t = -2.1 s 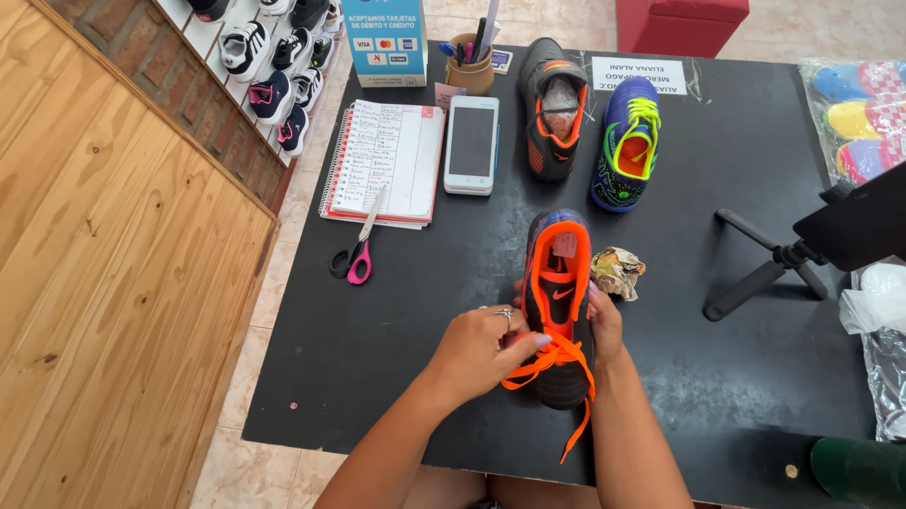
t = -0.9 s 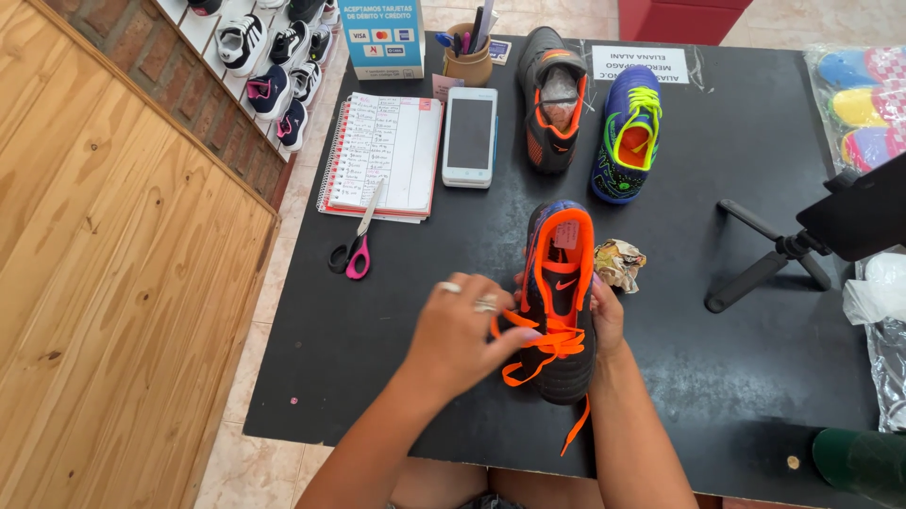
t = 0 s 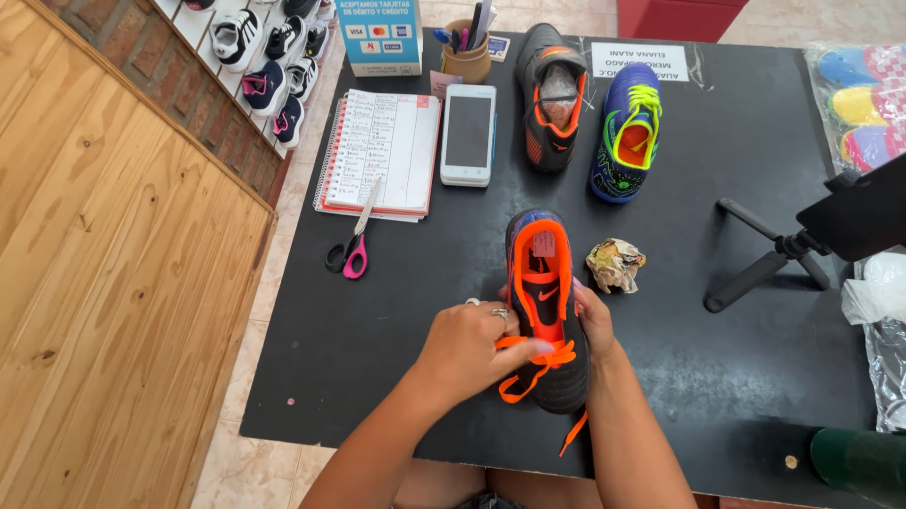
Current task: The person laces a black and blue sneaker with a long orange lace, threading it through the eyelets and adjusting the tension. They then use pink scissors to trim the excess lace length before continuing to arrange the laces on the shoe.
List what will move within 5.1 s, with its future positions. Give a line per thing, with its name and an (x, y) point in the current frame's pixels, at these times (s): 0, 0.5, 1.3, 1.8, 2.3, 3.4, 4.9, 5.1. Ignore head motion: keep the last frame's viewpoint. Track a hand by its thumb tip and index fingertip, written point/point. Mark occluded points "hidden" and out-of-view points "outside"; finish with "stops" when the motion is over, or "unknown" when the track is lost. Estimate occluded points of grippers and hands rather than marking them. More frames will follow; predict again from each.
black and blue sneaker with orange lining: (546, 308) (550, 311) (560, 297) (560, 301) (551, 330) (541, 295) (547, 293) (555, 284)
long orange shoelace: (545, 359) (551, 362) (541, 341) (517, 338) (510, 247) (516, 256) (530, 288) (523, 279)
left hand: (545, 347)/(503, 352) (541, 336)/(509, 361) (546, 373)/(512, 342) (470, 347)/(462, 382) (435, 160)/(458, 176) (540, 332)/(521, 333) (557, 375)/(522, 367) (550, 343)/(508, 337)
right hand: (566, 271)/(513, 271) (584, 267)/(518, 262) (587, 264)/(538, 256) (582, 265)/(533, 263) (565, 292)/(510, 301) (553, 272)/(529, 269) (575, 266)/(526, 256) (574, 261)/(549, 258)

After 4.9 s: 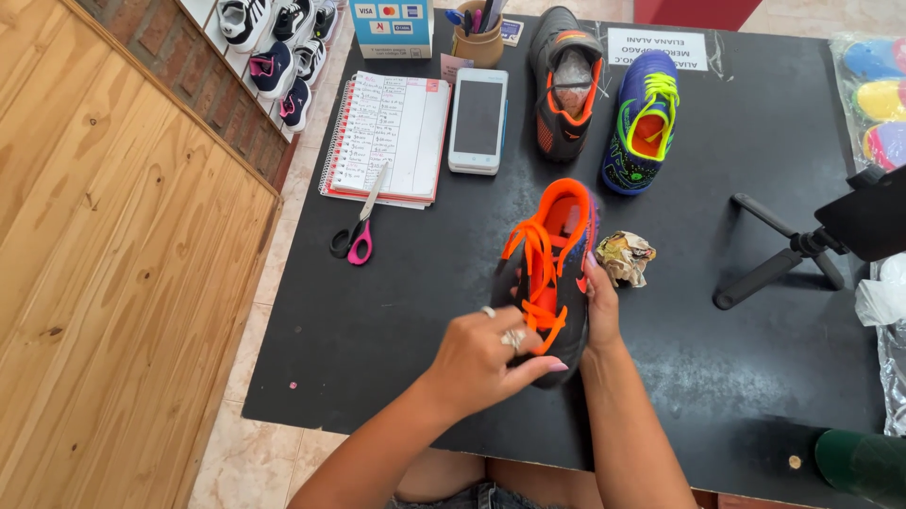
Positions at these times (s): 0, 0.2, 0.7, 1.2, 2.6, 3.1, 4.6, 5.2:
black and blue sneaker with orange lining: (555, 281) (563, 272) (571, 269) (577, 265) (588, 265) (589, 268) (587, 273) (548, 295)
long orange shoelace: (538, 276) (531, 266) (537, 278) (529, 270) (531, 294) (534, 300) (542, 324) (502, 270)
left hand: (563, 364)/(527, 355) (556, 332)/(514, 324) (568, 350)/(540, 357) (565, 320)/(527, 323) (571, 354)/(544, 364) (582, 383)/(524, 364) (558, 348)/(529, 341) (488, 250)/(510, 275)
right hand: (584, 254)/(535, 244) (583, 250)/(558, 247) (590, 251)/(572, 251) (595, 260)/(580, 251) (607, 265)/(597, 231) (609, 264)/(584, 242) (624, 269)/(579, 228) (570, 267)/(526, 268)

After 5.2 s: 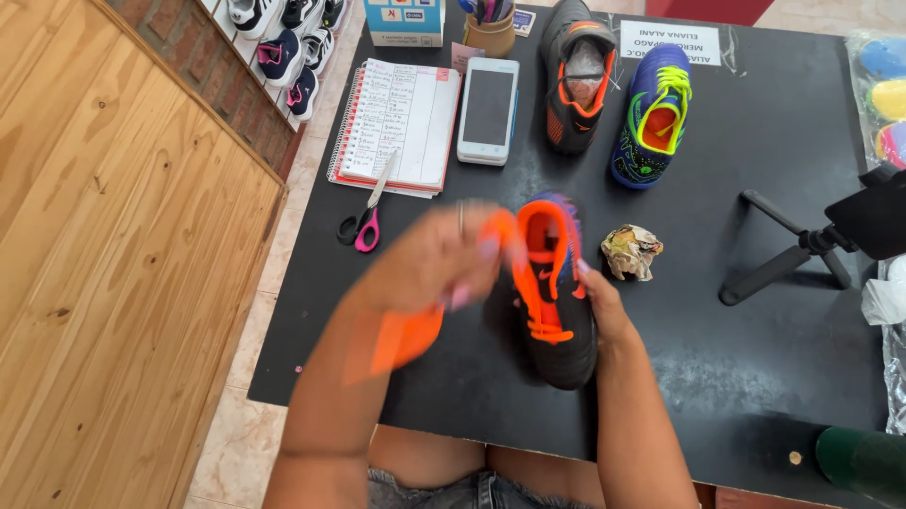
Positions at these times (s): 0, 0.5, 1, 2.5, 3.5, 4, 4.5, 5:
black and blue sneaker with orange lining: (553, 290) (555, 292) (548, 296) (564, 280) (568, 282) (568, 292) (586, 276) (578, 288)
long orange shoelace: (510, 262) (564, 264) (543, 268) (551, 265) (576, 275) (575, 286) (593, 280) (583, 282)
left hand: (497, 241)/(518, 267) (502, 143)/(483, 117) (539, 331)/(529, 320) (536, 340)/(511, 351) (550, 349)/(541, 361) (543, 334)/(536, 346) (555, 409)/(541, 411) (551, 325)/(538, 341)
right hand: (576, 263)/(532, 263) (581, 260)/(514, 256) (575, 263)/(541, 265) (583, 259)/(555, 255) (612, 252)/(538, 234) (615, 261)/(545, 239) (636, 258)/(559, 223) (625, 261)/(564, 228)

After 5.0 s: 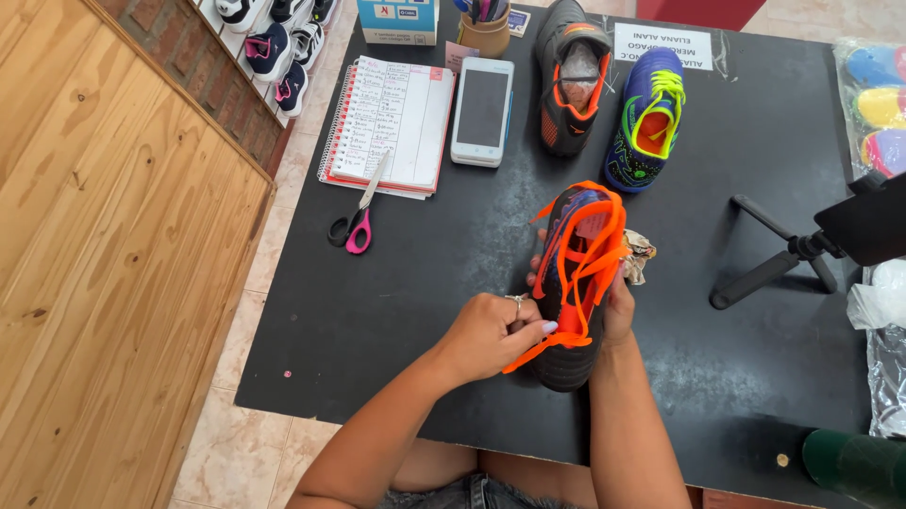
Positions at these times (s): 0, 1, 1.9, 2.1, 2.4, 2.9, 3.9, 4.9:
black and blue sneaker with orange lining: (573, 287) (574, 286) (569, 290) (568, 290) (572, 279) (559, 285) (550, 290) (548, 289)
long orange shoelace: (579, 281) (585, 276) (582, 287) (580, 289) (566, 319) (546, 317) (541, 242) (528, 236)
left hand: (546, 324)/(533, 340) (550, 329)/(530, 336) (547, 327)/(527, 347) (543, 331)/(519, 354) (533, 358)/(498, 320) (522, 363)/(519, 377) (542, 271)/(524, 278) (546, 337)/(534, 317)
right hand: (621, 261)/(560, 227) (622, 252)/(552, 226) (610, 259)/(548, 237) (601, 255)/(540, 237) (620, 247)/(548, 235) (589, 245)/(535, 251) (578, 236)/(533, 247) (575, 235)/(527, 245)

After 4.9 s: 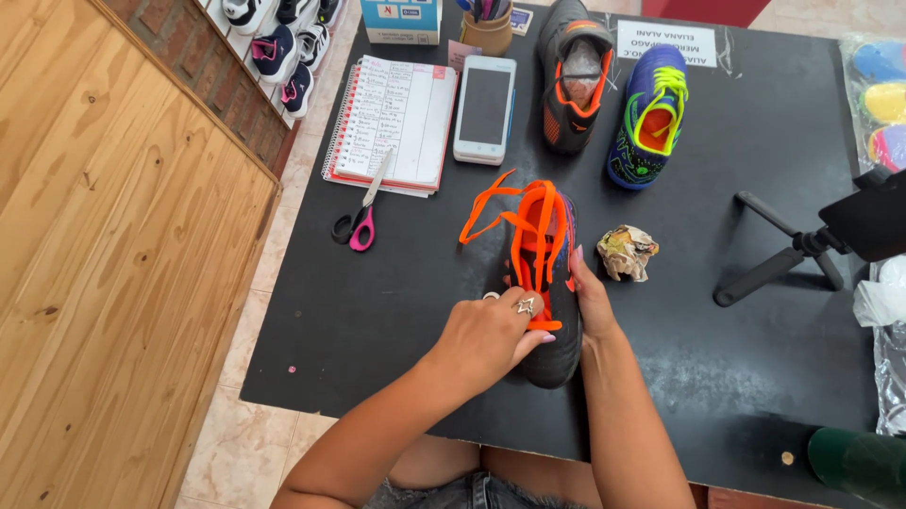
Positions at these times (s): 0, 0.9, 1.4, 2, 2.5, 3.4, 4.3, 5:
black and blue sneaker with orange lining: (546, 286) (551, 285) (582, 264) (580, 277) (588, 270) (585, 273) (575, 277) (562, 280)
long orange shoelace: (527, 233) (537, 242) (572, 262) (576, 283) (580, 300) (581, 311) (552, 350) (545, 352)
left hand: (545, 334)/(533, 315) (556, 341)/(527, 353) (553, 445)/(529, 442) (552, 325)/(529, 340) (514, 400)/(491, 404) (533, 337)/(504, 352) (555, 319)/(531, 333) (555, 327)/(515, 329)
right hand: (573, 232)/(526, 242) (579, 241)/(526, 249) (625, 234)/(564, 231) (627, 247)/(559, 236) (639, 238)/(571, 224) (630, 239)/(566, 227) (626, 237)/(558, 233) (599, 238)/(549, 237)

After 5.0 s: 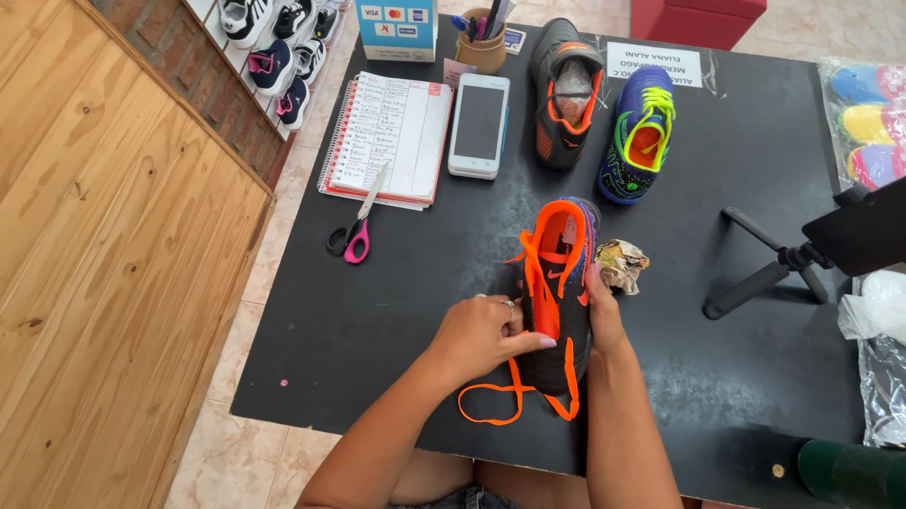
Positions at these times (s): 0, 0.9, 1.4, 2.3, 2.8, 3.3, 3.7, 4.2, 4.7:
black and blue sneaker with orange lining: (556, 296) (550, 301) (572, 279) (607, 269) (602, 272) (607, 267) (627, 269) (618, 273) (602, 275)
long orange shoelace: (541, 368) (521, 374) (521, 379) (528, 377) (519, 397) (544, 357) (547, 386) (535, 393) (530, 397)
left hand: (550, 342)/(511, 344) (527, 344)/(491, 360) (519, 336)/(488, 306) (533, 434)/(498, 410) (568, 332)/(535, 323) (566, 368)/(540, 385) (569, 407)/(519, 376) (569, 325)/(548, 325) (559, 334)/(535, 362)
right hand: (593, 254)/(543, 253) (584, 260)/(533, 258) (612, 263)/(561, 240) (663, 265)/(606, 231) (632, 274)/(600, 235) (646, 273)/(599, 237) (684, 275)/(628, 236) (638, 293)/(628, 249) (637, 292)/(603, 246)

